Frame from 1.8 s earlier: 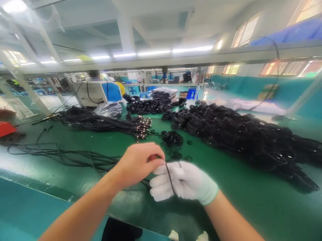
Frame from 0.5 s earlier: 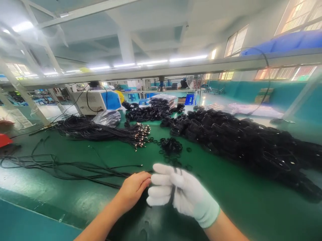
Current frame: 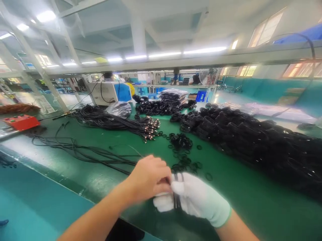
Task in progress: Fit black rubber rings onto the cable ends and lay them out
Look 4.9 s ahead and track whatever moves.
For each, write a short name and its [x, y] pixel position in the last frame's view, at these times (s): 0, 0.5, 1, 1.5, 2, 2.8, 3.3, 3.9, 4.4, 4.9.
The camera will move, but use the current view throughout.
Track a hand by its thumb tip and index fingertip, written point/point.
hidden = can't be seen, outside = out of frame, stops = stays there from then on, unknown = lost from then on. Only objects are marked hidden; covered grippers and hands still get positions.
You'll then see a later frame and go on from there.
black cable with connectors: [176, 192] [184, 176] [170, 196] [177, 180] [182, 174] [171, 191] [156, 228] [183, 215] [187, 190] [179, 181]
left hand: [173, 188]/[169, 185] [159, 172]/[161, 177] [166, 190]/[163, 186] [158, 170]/[159, 178] [166, 185]/[166, 194] [154, 179]/[153, 183] unknown
right hand: [173, 185]/[162, 182] [187, 158]/[179, 154] [168, 187]/[160, 187] [180, 165]/[172, 158] [184, 160]/[177, 153] [172, 187]/[159, 180] outside [192, 193]/[153, 220] [184, 196]/[161, 199] [173, 164]/[165, 167]

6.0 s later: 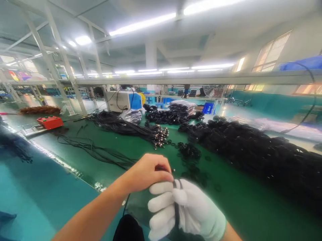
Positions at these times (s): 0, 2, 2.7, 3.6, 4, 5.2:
black cable with connectors: [177, 204] [183, 204] [182, 206] [183, 224] [178, 210] [179, 218]
left hand: [173, 177]/[171, 178] [171, 203]/[174, 219] [178, 198]/[172, 199] [178, 198]/[176, 196] [172, 192]/[173, 193] [173, 206]/[184, 199]
right hand: [179, 197]/[165, 197] [182, 187]/[177, 186] [179, 195]/[170, 191] [182, 207]/[173, 216] [175, 204]/[165, 209] [172, 235]/[163, 231]

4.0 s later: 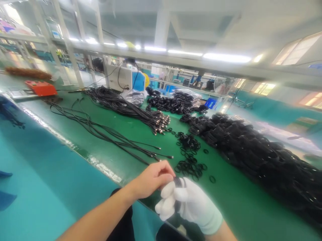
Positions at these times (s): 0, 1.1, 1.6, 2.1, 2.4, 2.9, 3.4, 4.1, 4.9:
black cable with connectors: [178, 196] [181, 206] [183, 203] [185, 201] [188, 184] [187, 177] [184, 177] [216, 164] [206, 161]
left hand: [172, 179]/[173, 179] [175, 193]/[188, 188] [182, 204]/[193, 200] [179, 190]/[196, 191] [178, 173]/[192, 178] [181, 166]/[184, 164] [178, 169]/[180, 169] [179, 157]/[179, 155] [190, 159]/[188, 163]
right hand: [176, 190]/[165, 193] [174, 221]/[162, 214] unknown

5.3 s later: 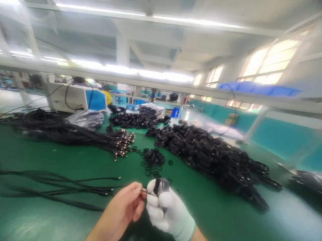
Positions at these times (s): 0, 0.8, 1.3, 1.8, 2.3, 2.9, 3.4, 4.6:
black cable with connectors: [161, 189] [150, 198] [151, 196] [155, 196] [151, 195] [141, 193] [139, 196] [157, 181]
black rubber ring: [149, 193] [146, 199] [144, 198] hidden hidden hidden hidden hidden
left hand: [143, 190]/[143, 199] [141, 217]/[152, 186] [138, 205]/[139, 214] [144, 182]/[147, 177] [145, 188]/[154, 177] [144, 197]/[141, 199] [132, 194]/[142, 185] [131, 176]/[134, 172]
right hand: [159, 197]/[151, 189] [141, 216]/[140, 191] [144, 214]/[143, 193] [151, 213]/[144, 184] [153, 180]/[142, 195] [140, 206]/[138, 187] [138, 212]/[136, 191] [158, 188]/[159, 174]

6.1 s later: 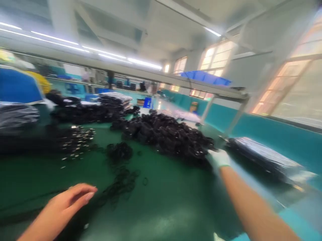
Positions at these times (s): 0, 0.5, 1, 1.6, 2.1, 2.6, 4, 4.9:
black cable with connectors: hidden hidden hidden outside outside outside [119, 201] [116, 198]
left hand: [95, 190]/[97, 190] [57, 215]/[63, 210] outside outside outside outside outside [85, 224]/[88, 233]

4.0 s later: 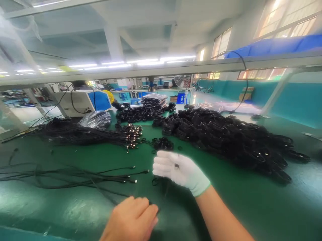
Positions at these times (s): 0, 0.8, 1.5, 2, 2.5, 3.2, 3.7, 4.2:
black cable with connectors: [171, 179] [168, 178] [160, 188] [156, 196] [164, 181] [148, 209] [160, 180] [150, 203]
left hand: [151, 208]/[154, 210] [148, 190]/[150, 196] unknown
right hand: [171, 154]/[163, 157] [169, 160]/[161, 159] [161, 179]/[151, 177] [151, 185]/[141, 185] [163, 166]/[154, 162] [145, 199]/[141, 198] [160, 164]/[154, 159] [145, 197]/[135, 198]

